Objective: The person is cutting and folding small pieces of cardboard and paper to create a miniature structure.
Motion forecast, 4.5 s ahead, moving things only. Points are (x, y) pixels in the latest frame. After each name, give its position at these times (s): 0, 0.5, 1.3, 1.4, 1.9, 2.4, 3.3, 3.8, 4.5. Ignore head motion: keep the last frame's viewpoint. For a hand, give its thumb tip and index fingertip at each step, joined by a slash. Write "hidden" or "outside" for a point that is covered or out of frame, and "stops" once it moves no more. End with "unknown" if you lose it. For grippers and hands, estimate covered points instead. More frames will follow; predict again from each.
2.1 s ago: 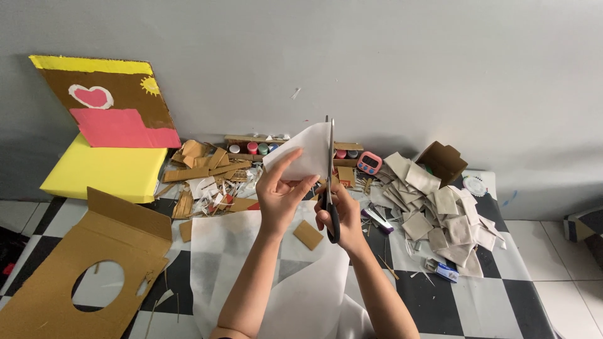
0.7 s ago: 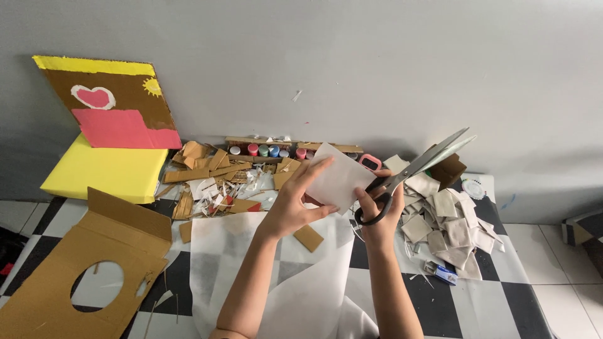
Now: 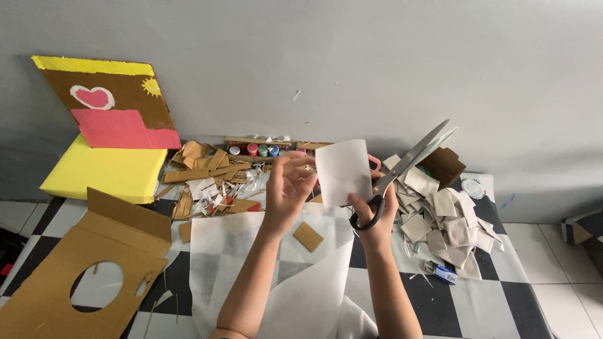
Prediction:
black-handled scissors: (391, 177) (361, 190) (404, 176) (403, 175) (356, 180) (327, 196) (320, 200) (319, 197) (318, 191)
small white paper square: (343, 172) (325, 218) (340, 171) (329, 157) (315, 164) (281, 156) (280, 157) (278, 154) (278, 151)
left hand: (316, 177)/(308, 156) (319, 199)/(328, 195) (329, 194)/(332, 170) (316, 179)/(317, 157) (331, 187)/(323, 163) (308, 178)/(290, 155) stops
right hand: (351, 194)/(369, 175) (342, 219)/(343, 199) (377, 186)/(389, 169) (366, 189)/(384, 167) (333, 202)/(340, 184) (309, 225)/(314, 193) (305, 223)/(308, 204) stops

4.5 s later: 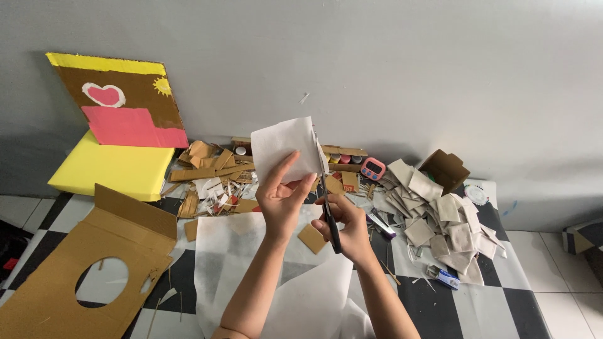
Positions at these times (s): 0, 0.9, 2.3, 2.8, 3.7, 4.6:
black-handled scissors: (324, 192) (342, 189) (340, 191) (346, 192) (385, 187) (361, 187)
small white paper square: (286, 152) (289, 155) (311, 162) (308, 162) (329, 191) (309, 166)
left hand: (315, 180)/(295, 153) (318, 182)/(299, 154) (335, 190)/(320, 161) (331, 189)/(316, 159) (320, 201)/(337, 192) (333, 189)/(324, 168)
right hand: (311, 223)/(317, 204) (326, 213)/(328, 196) (321, 213)/(324, 204) (332, 216)/(329, 199) (355, 196)/(367, 183) (335, 208)/(346, 187)

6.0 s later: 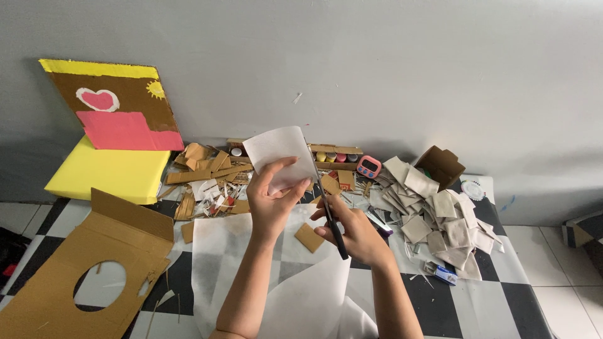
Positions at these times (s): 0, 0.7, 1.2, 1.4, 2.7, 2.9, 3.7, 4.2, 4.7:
black-handled scissors: (323, 198) (324, 197) (345, 191) (357, 186) (409, 185) (409, 185) (353, 200) (347, 206) (345, 208)
small white paper square: (281, 159) (278, 158) (279, 157) (298, 163) (335, 197) (336, 190) (302, 172) stops
left hand: (311, 181)/(294, 158) (309, 182)/(292, 159) (306, 180)/(291, 158) (317, 185)/(309, 163) (322, 203)/(313, 170) (311, 184)/(312, 186) (312, 193)/(290, 154) stops
right hand: (314, 229)/(318, 206) (316, 228)/(317, 211) (332, 213)/(334, 204) (337, 207)/(341, 196) (356, 198)/(378, 189) (354, 197)/(378, 189) (330, 238)/(336, 203) (322, 253)/(334, 225) (323, 242)/(334, 228)

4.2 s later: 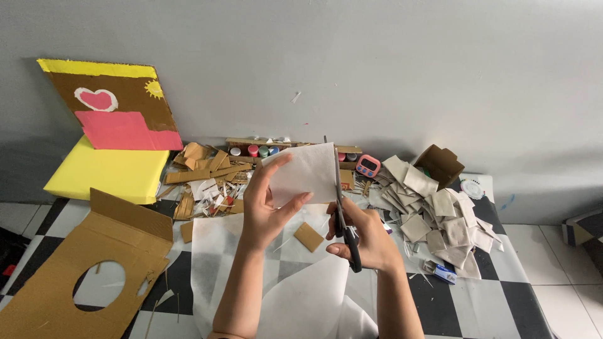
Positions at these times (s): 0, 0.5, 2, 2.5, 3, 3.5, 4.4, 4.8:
black-handled scissors: (340, 204) (338, 206) (335, 215) (337, 224) stops
small white paper square: (302, 174) (302, 174) (308, 173) (316, 177) (318, 181) (315, 173) (337, 190) (341, 187)
small brown cardboard rectangle: (308, 237) (308, 237) (308, 237) (308, 237) (307, 237) (315, 211) (335, 191) (339, 188)
left hand: (313, 196)/(290, 158) (313, 197)/(290, 157) (306, 183)/(299, 155) (318, 188)/(301, 147) (311, 181)/(299, 146) (306, 175)/(295, 144) (313, 173)/(301, 141) (331, 181)/(311, 142)
right hand: (321, 253)/(333, 225) (322, 241)/(333, 227) (338, 229)/(343, 219) (340, 227)/(343, 216) (316, 241)/(301, 220) (325, 213)/(329, 211) (344, 191)/(365, 184) (344, 188)/(353, 183)

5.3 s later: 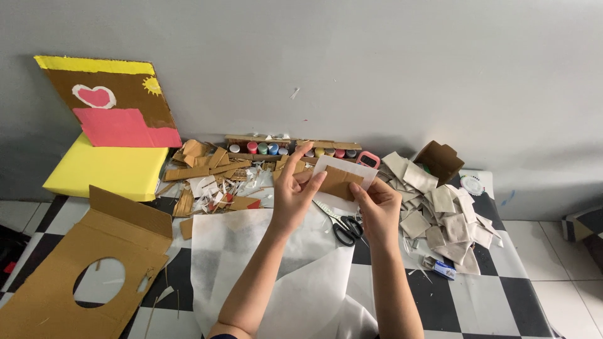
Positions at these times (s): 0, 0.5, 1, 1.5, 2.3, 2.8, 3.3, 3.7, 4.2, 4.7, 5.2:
black-handled scissors: (337, 222) (337, 222) (337, 222) (329, 211) (332, 215) (350, 186) (334, 198) (330, 198) (323, 193) (338, 199) (327, 217)
small white paper square: (342, 182) (360, 171) (324, 166) (294, 153) (291, 161) (285, 163) (285, 162) (282, 162) (277, 163) (283, 162) (303, 170)
small brown cardboard rectangle: (341, 183) (360, 171) (324, 166) (294, 154) (288, 161) (284, 162) (283, 161) (281, 161) (274, 161) (280, 161) (299, 169)
left hand: (324, 174)/(311, 143) (345, 189)/(337, 168) (327, 178)/(321, 164) (305, 166)/(293, 150) (303, 173)/(296, 158) (304, 176)/(290, 160) (303, 178)/(286, 158) (303, 179)/(284, 159) (296, 178)/(276, 157) (298, 174)/(285, 158) (312, 181)/(300, 158)
right hand: (352, 183)/(354, 182) (373, 176)/(372, 179) (356, 189)/(362, 169) (339, 241)/(339, 222) (346, 230)/(349, 220) (360, 237)/(342, 203) (342, 259)/(338, 220) (328, 244)/(336, 221) (320, 237)/(332, 228) (337, 213)/(351, 220) (336, 227)/(344, 228)

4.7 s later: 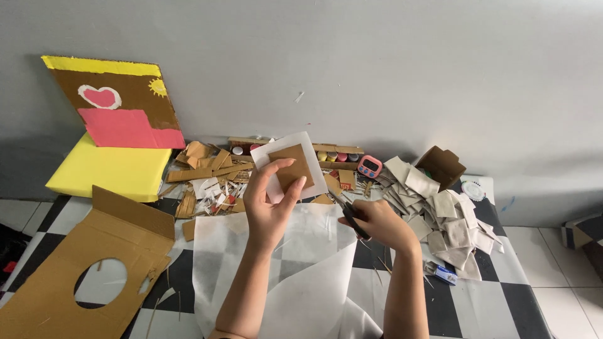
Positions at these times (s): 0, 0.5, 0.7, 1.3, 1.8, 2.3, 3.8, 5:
black-handled scissors: (343, 204) (330, 221) (330, 226) (325, 229) (330, 230) stops
small white paper square: (289, 167) (309, 175) (312, 177) (318, 177) (336, 189) (359, 184) (353, 184) (344, 181)
small brown cardboard rectangle: (291, 168) (310, 176) (313, 178) (319, 177) (336, 189) (358, 185) (354, 184) (346, 182)
left hand: (304, 179)/(292, 162) (318, 186)/(306, 163) (322, 189)/(303, 161) (325, 189)/(281, 142) (341, 201)/(318, 150) (344, 195)/(324, 151) (340, 187)/(346, 180) (336, 182)/(345, 179)
right hand: (341, 218)/(354, 225) (338, 231)/(346, 233) (337, 237)/(344, 231) (331, 229)/(339, 233) (350, 209)/(350, 195) (372, 187)/(372, 189) (370, 184)/(367, 191) (371, 185)/(368, 182)

